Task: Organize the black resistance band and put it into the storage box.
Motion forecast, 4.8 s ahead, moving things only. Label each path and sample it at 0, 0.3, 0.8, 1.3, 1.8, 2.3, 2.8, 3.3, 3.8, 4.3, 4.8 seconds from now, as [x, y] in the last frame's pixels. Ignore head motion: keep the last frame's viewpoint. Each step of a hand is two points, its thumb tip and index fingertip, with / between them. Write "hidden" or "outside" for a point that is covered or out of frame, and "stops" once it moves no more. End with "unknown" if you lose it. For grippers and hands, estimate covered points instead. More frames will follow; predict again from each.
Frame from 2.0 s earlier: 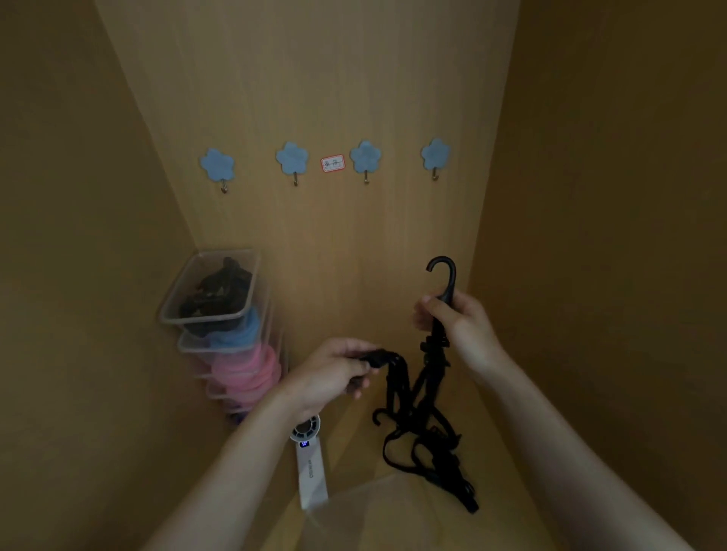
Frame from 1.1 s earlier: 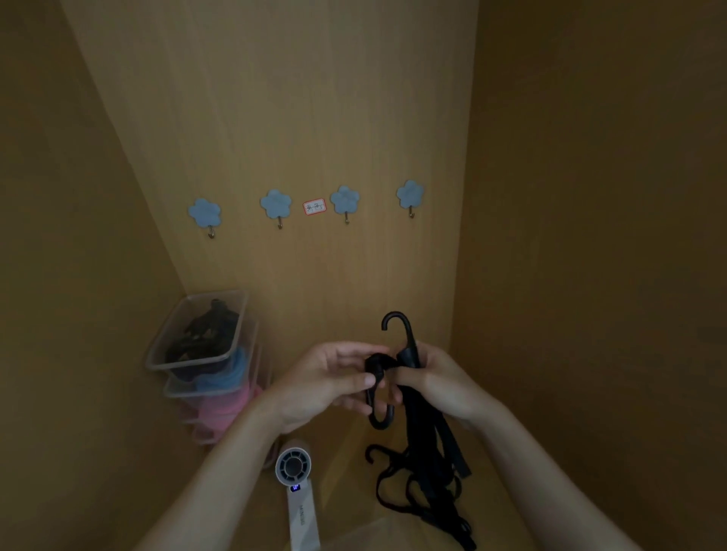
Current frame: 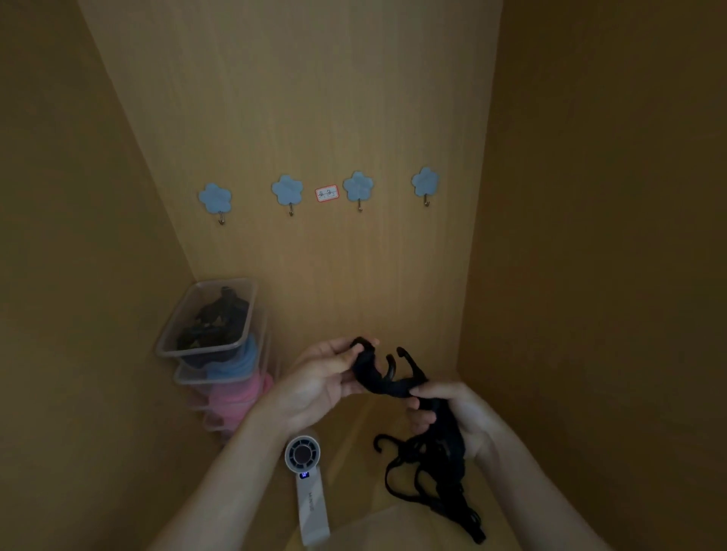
black resistance band with hooks: [420, 398] [418, 390] [395, 389] [386, 399] [391, 394] [411, 426] [382, 401] [409, 418] [391, 378] [408, 443] [394, 448]
left hand: [366, 348]/[378, 345] [376, 384]/[376, 381] [343, 341]/[348, 335] [372, 395]/[371, 395] [351, 362]/[357, 359] [404, 440]/[407, 445] [360, 356]/[374, 351] [407, 417]/[401, 416] [367, 363]/[369, 365] [404, 426]/[407, 417] [384, 437]/[377, 437]
right hand: [404, 399]/[405, 401] [404, 390]/[406, 392] [392, 411]/[391, 398] [403, 409]/[409, 391] [390, 417]/[399, 402] [420, 396]/[419, 385] [384, 444]/[407, 432] [413, 431]/[416, 418] [424, 402]/[416, 423] [403, 409]/[410, 427] [373, 457]/[381, 427]

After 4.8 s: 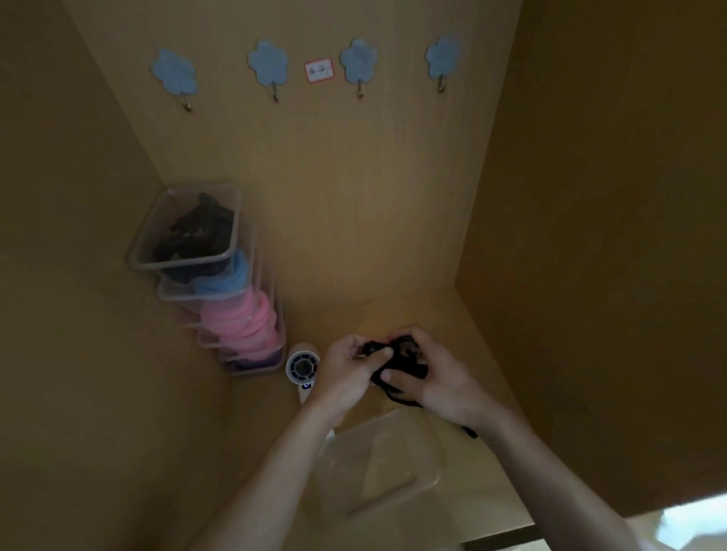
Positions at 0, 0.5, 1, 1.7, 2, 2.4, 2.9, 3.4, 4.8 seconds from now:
black resistance band with hooks: [400, 360] [360, 432] [346, 479] [353, 468] stops
black resistance band with hooks: [404, 399] [404, 399] [404, 399] [404, 399] [404, 399] [404, 399] [438, 376] [439, 347] [397, 251]
clear plastic storage box: [377, 464] [377, 464] [355, 468] [351, 457] [357, 451] [394, 437] stops
left hand: [389, 351]/[381, 351] [354, 406]/[350, 414] [360, 521]/[326, 433] [362, 505]/[333, 425] [368, 467]/[349, 409] [393, 384]/[396, 375] [390, 365]/[403, 352] [374, 316]/[382, 314] [286, 136]/[302, 114]
right hand: [380, 369]/[387, 341] [350, 444]/[363, 406] [339, 468]/[371, 449] [375, 423]/[377, 446] [391, 418]/[386, 427] [465, 392]/[453, 388] [468, 398]/[468, 395] [471, 393]/[468, 393] [505, 408]/[499, 411]

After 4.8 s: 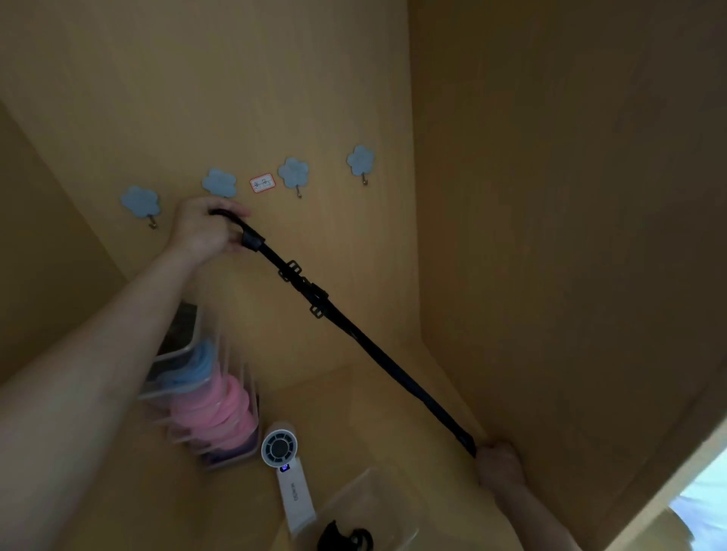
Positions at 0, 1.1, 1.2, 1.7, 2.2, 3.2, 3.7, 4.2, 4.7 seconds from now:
black resistance band with hooks: [341, 320] [351, 376] [355, 363] [341, 319] [380, 324] [338, 333] [372, 349] [337, 365] [336, 358]
left hand: [238, 237]/[250, 219] [315, 265]/[327, 271] [324, 270]/[331, 274] [303, 239]/[311, 241] [333, 312]/[338, 323] [292, 281]/[316, 284] [325, 324]/[338, 341] [308, 310]/[319, 318] [320, 335]/[324, 333]
right hand: [484, 456]/[480, 459] [382, 268]/[374, 264] [370, 274]/[360, 263] [324, 329]/[340, 338] [355, 265]/[366, 287] [328, 344]/[329, 348] [379, 347]/[382, 347] [322, 369]/[323, 371] [356, 367]/[374, 379]

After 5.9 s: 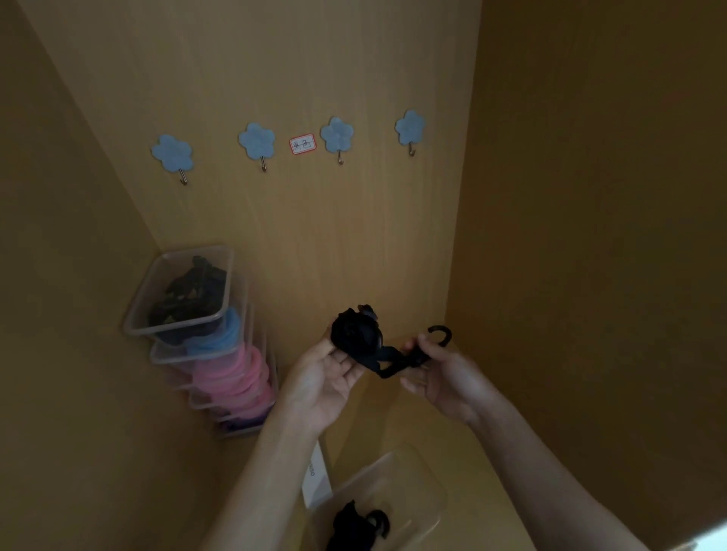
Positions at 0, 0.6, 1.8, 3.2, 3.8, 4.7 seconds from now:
black resistance band with hooks: [366, 339] [370, 359] [392, 479] [394, 504] stops
clear plastic lid: hidden hidden outside outside outside [259, 536]
left hand: [346, 331]/[364, 327] [353, 345]/[364, 363] [389, 445]/[380, 476] [371, 537]/[356, 473] outside outside
right hand: [414, 335]/[406, 348] [398, 381]/[376, 370] [372, 503]/[391, 449] [381, 509]/[388, 463] outside [294, 517]/[301, 461]

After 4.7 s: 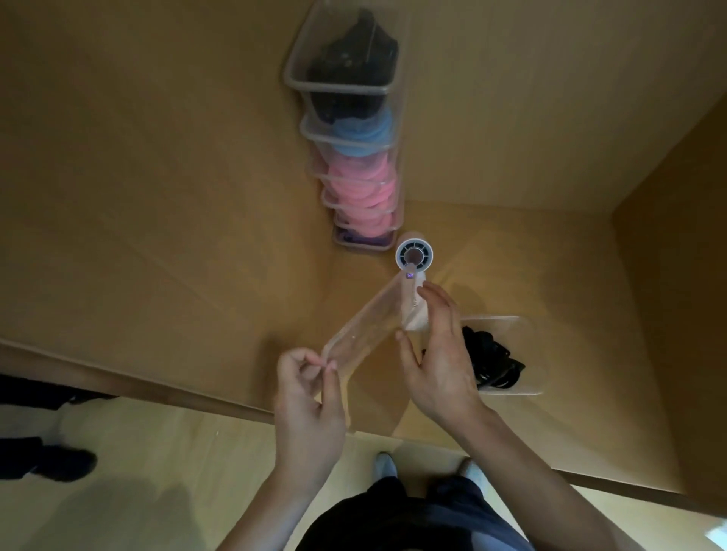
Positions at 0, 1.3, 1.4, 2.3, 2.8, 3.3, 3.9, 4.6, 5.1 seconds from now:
black resistance band with hooks: [454, 361] [454, 361] [454, 361] [454, 361] [454, 361] [454, 361] [458, 324] [379, 27] outside
black resistance band with hooks: [494, 361] [494, 361] [494, 361] [494, 361] [494, 361] [494, 361] [499, 311] outside outside
clear plastic storage box: [488, 357] [488, 357] [488, 357] [488, 357] [488, 357] [488, 357] [484, 313] outside outside
clear plastic lid: [370, 332] [475, 349] [476, 349] [479, 351] [479, 357] [483, 358] [480, 305] outside outside
left hand: [329, 366]/[322, 367] [425, 340]/[424, 307] [438, 343]/[424, 309] [478, 368]/[450, 314] [494, 381]/[463, 315] [496, 384]/[472, 313] [490, 360]/[467, 279] [468, 81]/outside [403, 25]/outside
right hand: [403, 331]/[421, 289] [526, 332]/[521, 307] [529, 331]/[520, 306] [530, 345]/[521, 313] [491, 360]/[489, 314] [491, 357]/[489, 312] [519, 283]/[530, 247] outside outside

